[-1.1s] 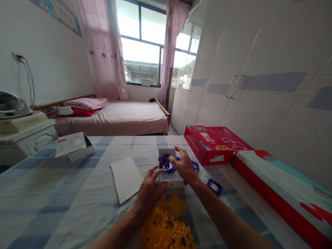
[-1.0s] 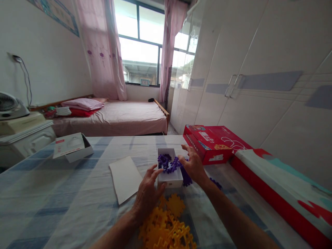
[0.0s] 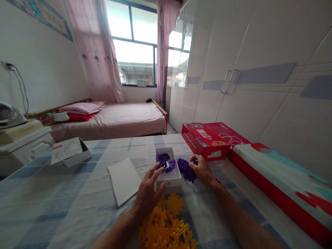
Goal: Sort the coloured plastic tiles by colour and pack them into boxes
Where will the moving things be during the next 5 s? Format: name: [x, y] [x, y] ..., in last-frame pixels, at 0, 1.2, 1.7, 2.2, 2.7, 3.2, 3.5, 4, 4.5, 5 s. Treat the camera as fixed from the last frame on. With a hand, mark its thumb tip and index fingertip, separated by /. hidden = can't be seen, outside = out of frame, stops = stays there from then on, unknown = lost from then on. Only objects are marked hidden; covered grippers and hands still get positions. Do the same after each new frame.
bunch of purple tiles: [187, 169] [162, 164] [163, 169] [168, 167] [168, 167] hidden hidden hidden hidden hidden
small bunch of purple tiles: hidden hidden hidden [182, 167] [193, 156] [166, 165] [166, 165] hidden hidden hidden
purple tile: hidden hidden hidden hidden [182, 165] [182, 163] [184, 158] [164, 164] hidden hidden
purple frame tile: [217, 181] [217, 181] [217, 181] [217, 181] [217, 181] [217, 181] [217, 181] [217, 181] [209, 182] [163, 161]
left hand: [163, 182]/[165, 170] [162, 180]/[163, 167] [161, 181]/[169, 174] [163, 184]/[169, 173] [164, 184]/[169, 173] [162, 181]/[167, 171] [160, 179]/[165, 168] [160, 179]/[165, 172] [157, 175]/[159, 165] [155, 174]/[159, 165]
right hand: [192, 163]/[192, 161] [161, 161]/[157, 161] [168, 168]/[163, 167] [182, 184]/[178, 167] [188, 156]/[190, 150] [183, 162]/[181, 156] [183, 161]/[184, 154] [167, 170]/[166, 165] [209, 187]/[206, 180] [167, 158]/[169, 151]

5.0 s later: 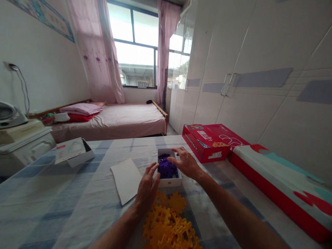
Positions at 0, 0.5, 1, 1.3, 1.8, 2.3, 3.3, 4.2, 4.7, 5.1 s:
white box base: [169, 169] [169, 169] [169, 169] [169, 169] [169, 169] [169, 169] [170, 174] [195, 181] [248, 214] [241, 212]
white lid with printed label: [127, 180] [127, 180] [127, 180] [127, 180] [130, 178] [120, 167] [170, 162] [197, 171] [250, 201] [244, 197]
left hand: [158, 174]/[161, 165] [158, 173]/[161, 165] [158, 173]/[162, 165] [158, 173]/[159, 164] [140, 190]/[126, 174] [122, 173]/[122, 172] [156, 164]/[155, 159] [195, 201]/[192, 181] [246, 208]/[225, 195] [158, 176]/[156, 168]
right hand: [169, 158]/[171, 151] [170, 173]/[172, 174] [162, 163]/[160, 158] [163, 160]/[165, 158] [182, 172]/[179, 164] [181, 173]/[177, 165] [178, 162]/[174, 158] [207, 176]/[197, 167] [254, 195]/[248, 180] [233, 209]/[235, 181]

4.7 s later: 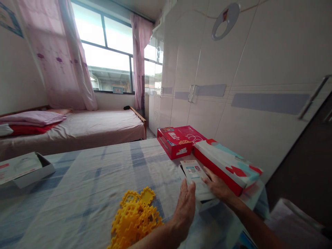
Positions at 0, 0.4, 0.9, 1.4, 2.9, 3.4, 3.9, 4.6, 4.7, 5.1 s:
white box base: [199, 190] [196, 190] [202, 175] stops
white lid with printed label: [198, 179] [196, 178] [205, 167] stops
small white box base: [34, 173] [34, 173] [34, 173] [34, 173] [95, 161] [155, 170] [154, 167] [154, 163] stops
white lid with red logo: [18, 167] [18, 167] [18, 167] [18, 167] [81, 159] [144, 161] [137, 159] [109, 166] stops
bunch of yellow tiles: [135, 220] [135, 220] [135, 220] [135, 220] [135, 220] [135, 220] [135, 220] [135, 220] [131, 222] [130, 211]
left hand: [192, 184]/[185, 180] [127, 175]/[127, 170] [118, 182]/[121, 175] [118, 182]/[122, 176] [90, 170]/[93, 166] [150, 175]/[152, 174] [135, 169]/[137, 173] [132, 178]/[134, 177] [136, 178]/[138, 177] [126, 176]/[134, 179]
right hand: [202, 175]/[201, 166] [190, 189]/[193, 169] [200, 173]/[197, 159] [156, 243]/[148, 202] [163, 182]/[158, 178] [163, 174]/[163, 164] [162, 166]/[161, 156] outside/[119, 220] outside/[117, 224] [133, 216]/[127, 206]

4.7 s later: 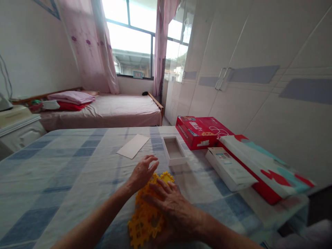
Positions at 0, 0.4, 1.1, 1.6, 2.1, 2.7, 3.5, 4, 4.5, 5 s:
bunch of yellow tiles: [153, 201] [151, 190] [171, 150] [177, 134] [173, 151] stops
left hand: [158, 163]/[159, 161] [149, 159]/[155, 163] [146, 155]/[153, 162] [145, 155]/[154, 162] [146, 155]/[153, 162] [146, 155]/[154, 162] [149, 158]/[155, 162] [164, 185]/[167, 173] [160, 178]/[165, 175] [158, 173]/[163, 172]
right hand: outside/[142, 200] [154, 196]/[149, 185] [169, 159]/[169, 157] [176, 134]/[175, 133] [185, 143]/[184, 140] [183, 150]/[181, 149] [181, 222]/[170, 221] unknown

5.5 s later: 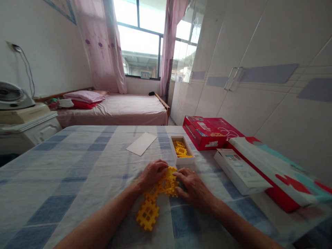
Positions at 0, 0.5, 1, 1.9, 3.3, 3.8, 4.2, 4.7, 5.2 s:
yellow window tile: [148, 214] [148, 214] [148, 214] [148, 214] [163, 168] [178, 147] [178, 142] hidden hidden
yellow window tile: [153, 194] [153, 194] [153, 194] [153, 194] [153, 194] [153, 194] [153, 194] [159, 177] [179, 143]
small bunch of yellow tiles: [170, 182] [167, 174] [176, 155] [180, 146] [180, 146] hidden hidden hidden hidden
left hand: [167, 169]/[171, 169] [163, 160]/[168, 161] [162, 158]/[165, 157] [154, 151]/[158, 152] [158, 152]/[160, 150] [155, 149]/[162, 149] [154, 149]/[162, 151] [149, 148]/[159, 150] [153, 150]/[153, 148]
right hand: [178, 189]/[172, 175] [167, 186]/[164, 168] [181, 155]/[173, 147] [168, 165]/[164, 166] [163, 168]/[163, 165] [176, 146]/[177, 143] [175, 152]/[172, 149] [161, 186]/[159, 171] [172, 150]/[170, 149]

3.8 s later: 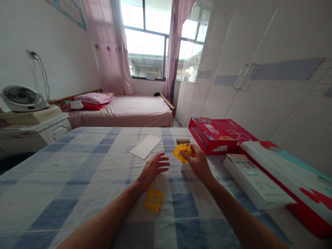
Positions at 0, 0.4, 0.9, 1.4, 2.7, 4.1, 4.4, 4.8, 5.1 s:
small white box base: [185, 151] [185, 151] [185, 151] [185, 151] [185, 151] [194, 164] [213, 173] [229, 188] [230, 188]
white lid with red logo: [146, 146] [146, 146] [146, 146] [146, 146] [166, 143] [190, 153] [213, 167] [225, 178] [228, 179]
yellow window tile: [154, 200] [154, 200] [162, 184] [184, 147] hidden hidden hidden hidden hidden
left hand: [158, 154]/[166, 153] [158, 153]/[166, 155] [152, 152]/[163, 154] [156, 154]/[156, 152] [168, 167]/[171, 162] unknown
right hand: [181, 151]/[182, 147] [180, 157]/[177, 154] [164, 194]/[162, 177] [177, 155]/[174, 153] [183, 151]/[176, 148] [198, 154]/[193, 150] [226, 168]/[222, 161] [238, 183]/[230, 174] [242, 188]/[239, 177]

